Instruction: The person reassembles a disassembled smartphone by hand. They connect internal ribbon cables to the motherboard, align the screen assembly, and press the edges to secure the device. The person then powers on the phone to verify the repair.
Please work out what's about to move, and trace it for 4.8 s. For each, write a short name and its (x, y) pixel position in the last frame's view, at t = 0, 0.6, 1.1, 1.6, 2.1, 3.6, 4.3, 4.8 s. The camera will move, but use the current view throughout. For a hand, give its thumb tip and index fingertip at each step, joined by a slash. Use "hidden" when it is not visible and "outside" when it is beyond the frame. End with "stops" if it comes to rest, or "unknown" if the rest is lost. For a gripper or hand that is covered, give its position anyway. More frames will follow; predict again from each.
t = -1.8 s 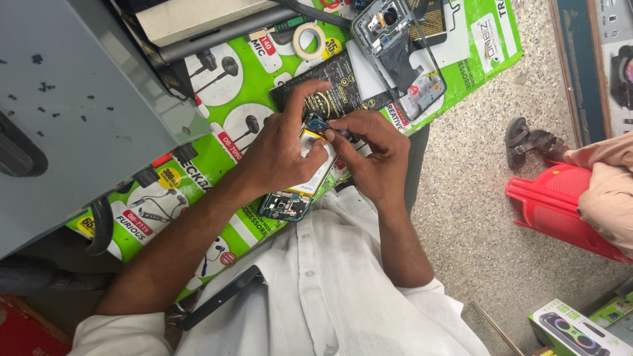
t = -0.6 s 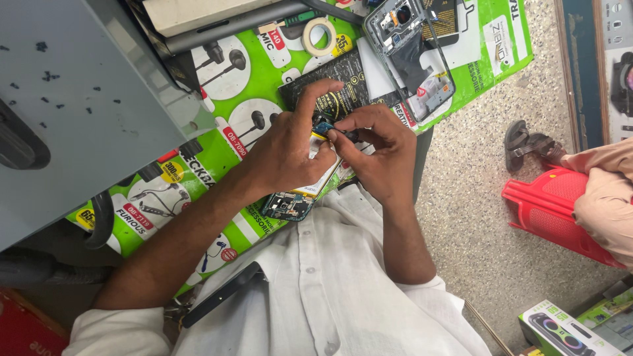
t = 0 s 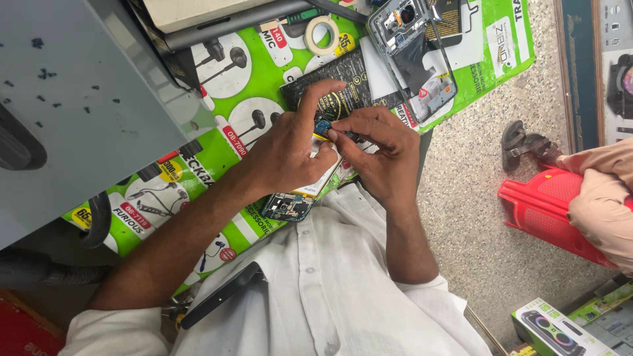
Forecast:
opened smartphone with exposed battery: (310, 173) (311, 173) (310, 173) (319, 175) (334, 165) (341, 171) (348, 177) (351, 191)
left hand: (327, 144)/(335, 79) (325, 144)/(335, 77) (320, 146)/(335, 81) (336, 140)/(347, 90) (323, 148)/(330, 119) (335, 165)/(327, 148) (340, 177)/(330, 164) (337, 193)/(333, 185)
right hand: (335, 139)/(339, 124) (336, 138)/(336, 123) (336, 138)/(337, 124) (341, 138)/(359, 115) (361, 155)/(361, 128) (357, 164)/(362, 146) (359, 179)/(362, 161) (350, 193)/(358, 177)

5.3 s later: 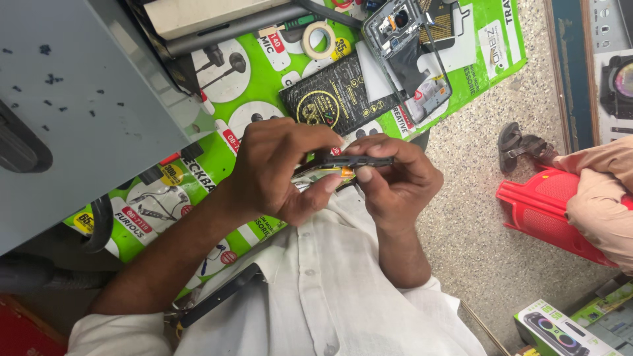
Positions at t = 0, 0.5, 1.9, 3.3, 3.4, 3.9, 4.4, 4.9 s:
opened smartphone with exposed battery: (341, 170) (344, 162) (342, 154) (347, 146) (347, 147) (337, 155) stops
left hand: (335, 175)/(326, 141) (331, 157)/(330, 140) (332, 152)/(329, 132) (339, 148)/(334, 123) (339, 149)/(334, 125) (336, 138)/(330, 126) stops
right hand: (361, 168)/(372, 151) (359, 161)/(372, 145) (351, 155)/(382, 143) (352, 153)/(391, 126) (352, 154)/(392, 128) (350, 154)/(388, 136) (352, 148)/(398, 126) (344, 143)/(366, 116)

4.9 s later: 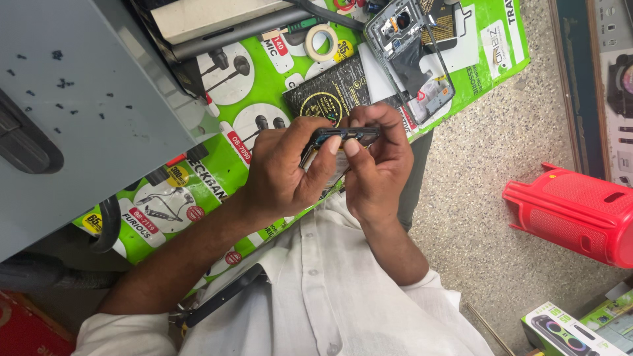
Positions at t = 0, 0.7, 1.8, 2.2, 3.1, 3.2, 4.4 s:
opened smartphone with exposed battery: (339, 154) (336, 156) (304, 83) (297, 112) (303, 131) (302, 131) (305, 137)
left hand: (338, 143)/(332, 129) (335, 150)/(332, 133) (213, 63)/(276, 34) (245, 78)/(318, 58) (240, 69)/(322, 90) (242, 67)/(324, 94) (257, 74)/(311, 87)
right hand: (347, 145)/(368, 118) (348, 155)/(351, 127) (369, 123)/(369, 106) (330, 164)/(332, 144) (323, 185)/(348, 174) (323, 186)/(346, 176) (306, 185)/(324, 175)

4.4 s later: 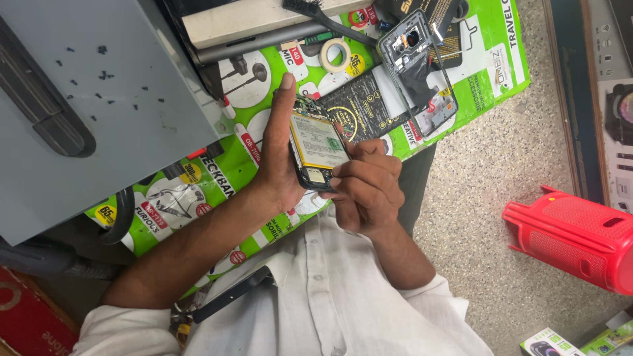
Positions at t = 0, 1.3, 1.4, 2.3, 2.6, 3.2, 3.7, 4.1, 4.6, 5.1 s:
opened smartphone with exposed battery: (318, 143) (319, 141) (319, 142) (299, 113) (295, 112) (289, 107) (293, 107) (292, 108) (288, 110) (283, 110)
left hand: (277, 82)/(324, 98) (273, 84)/(324, 105) (273, 82)/(322, 102) (243, 74)/(332, 65) (247, 75)/(317, 72) (237, 76)/(311, 57) (277, 121)/(316, 73) (287, 133)/(299, 63) (267, 123)/(323, 82) (255, 122)/(320, 83)
right hand: (317, 188)/(335, 179) (318, 195)/(354, 175) (318, 195)/(357, 173) (324, 184)/(342, 172) (324, 178)/(334, 170) (336, 171)/(359, 142) (328, 176)/(352, 140) (329, 176)/(353, 146) (328, 176)/(353, 150) (331, 176)/(353, 157)

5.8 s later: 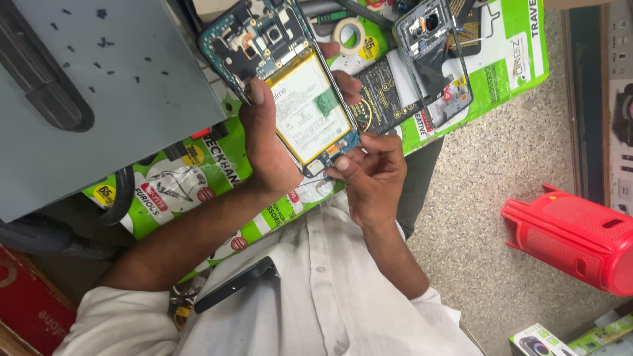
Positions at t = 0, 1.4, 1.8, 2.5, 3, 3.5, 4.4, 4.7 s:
opened smartphone with exposed battery: (289, 93) (295, 99) (302, 117) (317, 111) stops
left hand: (245, 86)/(318, 56) (268, 117)/(325, 73) (286, 144)/(336, 87) (277, 61)/(337, 75) (276, 65)/(330, 84) (271, 68)/(332, 84) (272, 67)/(337, 87) (272, 66)/(337, 88)
right hand: (341, 161)/(365, 141) (331, 167)/(337, 143) (336, 166)/(336, 141) (364, 168)/(378, 144) (326, 171)/(356, 156) (334, 167)/(368, 162) (336, 166)/(363, 147) (334, 168)/(363, 149)

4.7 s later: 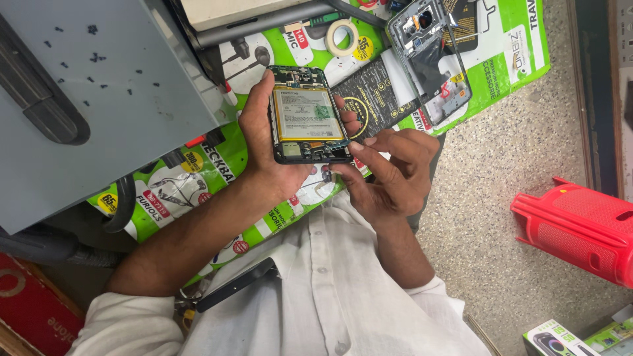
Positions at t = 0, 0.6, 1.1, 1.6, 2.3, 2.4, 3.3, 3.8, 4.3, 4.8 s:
opened smartphone with exposed battery: (308, 115) (306, 114) (304, 114) (305, 116) (306, 120) (306, 120) (290, 90) (399, 137) (346, 154) (348, 176)
left hand: (262, 70)/(328, 89) (261, 72)/(321, 84) (258, 71)/(322, 85) (263, 73)/(323, 90) (267, 76)/(324, 101) (269, 79)/(327, 105) (291, 96)/(315, 48) (297, 115)/(327, 97) (347, 145)/(347, 121) (349, 174)/(346, 158)
right hand: (327, 169)/(354, 149) (329, 168)/(357, 148) (330, 167)/(355, 155) (317, 171)/(333, 155) (316, 171)/(337, 164) (315, 173)/(334, 166) (358, 176)/(369, 113) (434, 113)/(439, 90) (361, 147)/(368, 128) (359, 182)/(362, 163)

